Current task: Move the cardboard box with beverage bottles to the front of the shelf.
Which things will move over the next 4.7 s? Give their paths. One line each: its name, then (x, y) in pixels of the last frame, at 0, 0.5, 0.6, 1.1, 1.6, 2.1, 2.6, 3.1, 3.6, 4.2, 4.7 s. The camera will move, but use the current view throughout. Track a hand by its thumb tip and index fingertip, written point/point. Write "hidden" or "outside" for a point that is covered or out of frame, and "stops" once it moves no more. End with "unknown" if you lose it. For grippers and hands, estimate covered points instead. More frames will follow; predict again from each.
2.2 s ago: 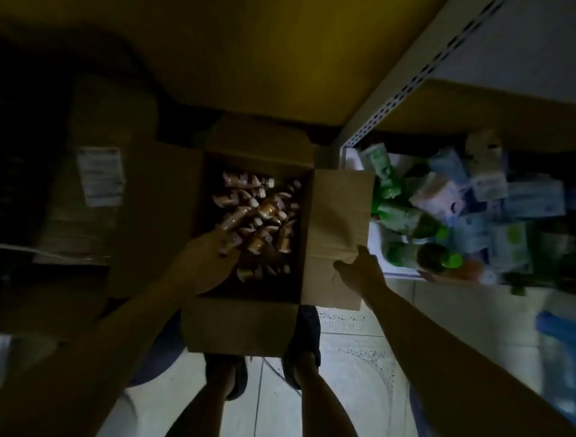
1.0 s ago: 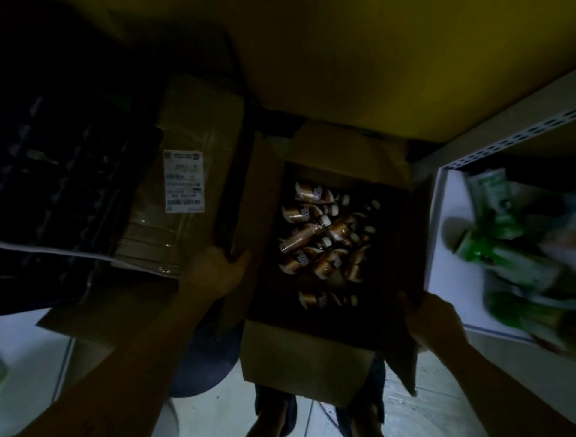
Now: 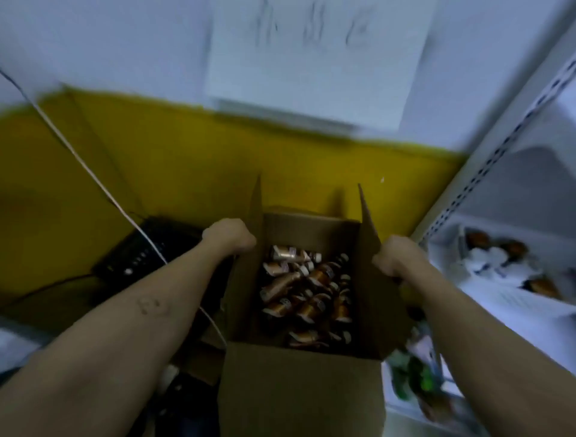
open cardboard box: (306, 302) (304, 240) (276, 242) hidden hidden hidden hidden hidden outside outside outside
right hand: (372, 258)/(382, 268) outside unknown

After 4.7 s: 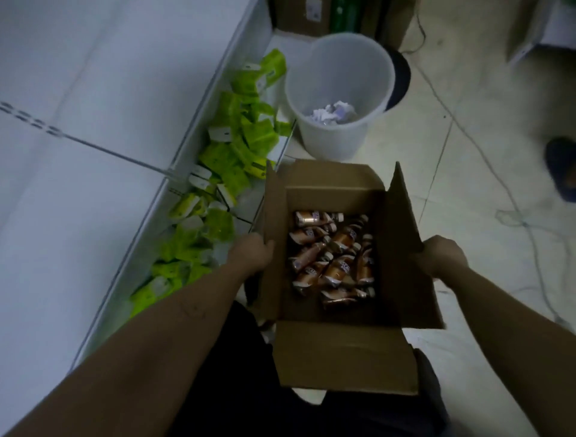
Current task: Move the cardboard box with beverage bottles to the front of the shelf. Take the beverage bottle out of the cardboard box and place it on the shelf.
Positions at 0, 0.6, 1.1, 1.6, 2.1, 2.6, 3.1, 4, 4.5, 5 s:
open cardboard box: (340, 266) (330, 257) (321, 263) (321, 263) (324, 258) (317, 261) (322, 259) stops
brown Nescafe bottle: (310, 274) (310, 274) (310, 274) (310, 274) (302, 267) (296, 270) (304, 261) (217, 288) outside outside
brown Nescafe bottle: (344, 295) (344, 295) (344, 295) (344, 295) (344, 295) (344, 295) (310, 286) (252, 299) outside outside
left hand: (271, 240)/(259, 258) (266, 246)/(258, 248) (267, 280)/(264, 264) (293, 284)/(292, 275) (303, 275)/(302, 266) (299, 278)/(298, 258) (302, 271)/(295, 249) (237, 303)/(224, 259) outside outside
right hand: (411, 255)/(419, 264) (393, 288)/(397, 284) (339, 305)/(349, 311) (313, 318)/(321, 299) (299, 299)/(301, 292) (287, 305)/(290, 292) (310, 273)/(314, 278) (238, 303)/(256, 279) outside outside

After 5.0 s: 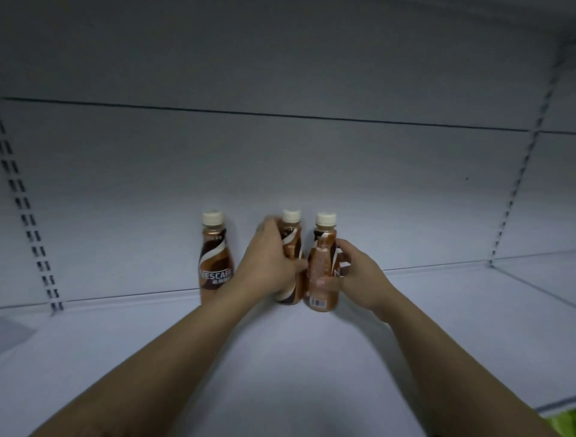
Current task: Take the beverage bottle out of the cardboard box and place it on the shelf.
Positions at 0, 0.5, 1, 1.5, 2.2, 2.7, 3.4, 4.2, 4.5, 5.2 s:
brown Nescafe bottle: (289, 258) (257, 264) (251, 269) hidden hidden hidden hidden (259, 253) stops
brown Nescafe bottle: (323, 263) (286, 256) (282, 258) (302, 266) stops
brown Nescafe bottle: outside outside outside outside outside outside outside (506, 241) (389, 268) (327, 261)
brown Nescafe bottle: outside outside outside outside outside outside outside (567, 250) (426, 272) (359, 258)
left hand: (306, 262)/(286, 223) (269, 228)/(268, 206) (275, 224)/(276, 196) outside outside outside outside (525, 287)/(511, 212) (392, 283)/(395, 254) (349, 230)/(330, 212)
right hand: (317, 284)/(320, 245) (289, 277)/(296, 252) (287, 276)/(314, 242) outside outside outside outside (532, 287)/(558, 254) (413, 304)/(427, 272) (346, 288)/(356, 256)

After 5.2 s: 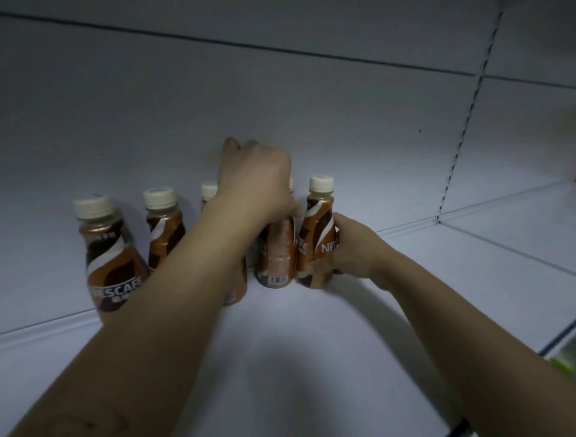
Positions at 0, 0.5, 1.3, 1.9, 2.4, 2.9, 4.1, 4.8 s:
brown Nescafe bottle: (277, 245) (265, 246) (262, 226) stops
brown Nescafe bottle: (316, 234) (300, 228) (327, 218) stops
left hand: (301, 201)/(274, 180) (279, 199)/(264, 175) (456, 256)/(444, 202) outside outside outside outside outside
right hand: (303, 272)/(311, 231) (306, 257)/(302, 225) (448, 251)/(477, 194) outside outside outside outside outside

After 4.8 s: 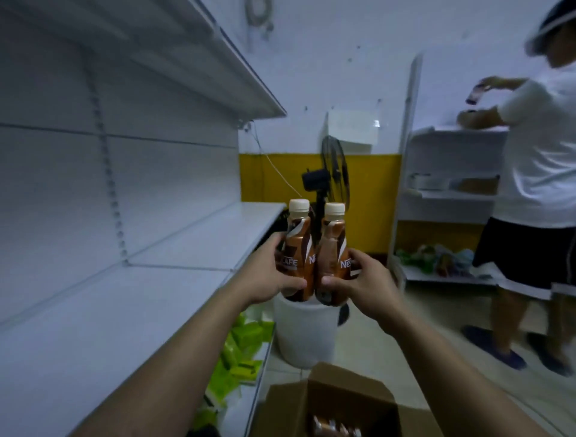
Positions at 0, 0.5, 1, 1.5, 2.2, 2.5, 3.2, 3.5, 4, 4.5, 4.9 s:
brown Nescafe bottle: (297, 252) (110, 281) outside outside outside outside stops
brown Nescafe bottle: (333, 255) (155, 265) (47, 296) outside outside outside stops
brown Nescafe bottle: (333, 427) (333, 427) (333, 427) (333, 427) (333, 427) (333, 427) (333, 427) (333, 427) (333, 427) (335, 430) outside
left hand: (311, 288)/(295, 237) (131, 318)/(112, 267) (11, 290)/outside outside outside outside (327, 335)/(316, 299) (355, 392)/(339, 363) outside/(330, 417) (326, 436)/(325, 416) outside
right hand: (320, 280)/(330, 253) (144, 300)/(163, 266) (41, 341)/(62, 299) outside outside (16, 314)/(62, 251) (331, 332)/(344, 300) (361, 399)/(370, 381) outside (345, 435)/outside outside

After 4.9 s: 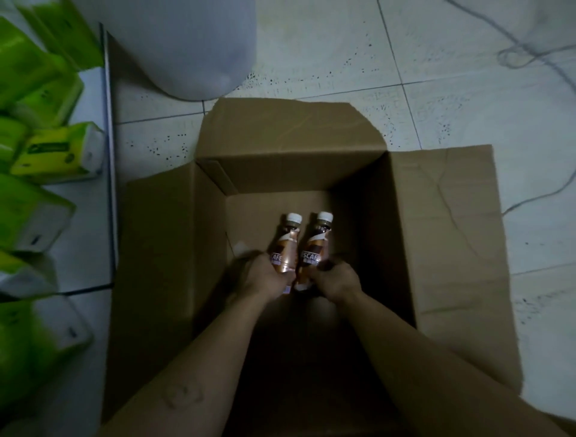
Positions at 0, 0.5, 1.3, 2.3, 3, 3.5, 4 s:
right hand: (306, 268)/(314, 263) (297, 277)/(314, 251) unknown

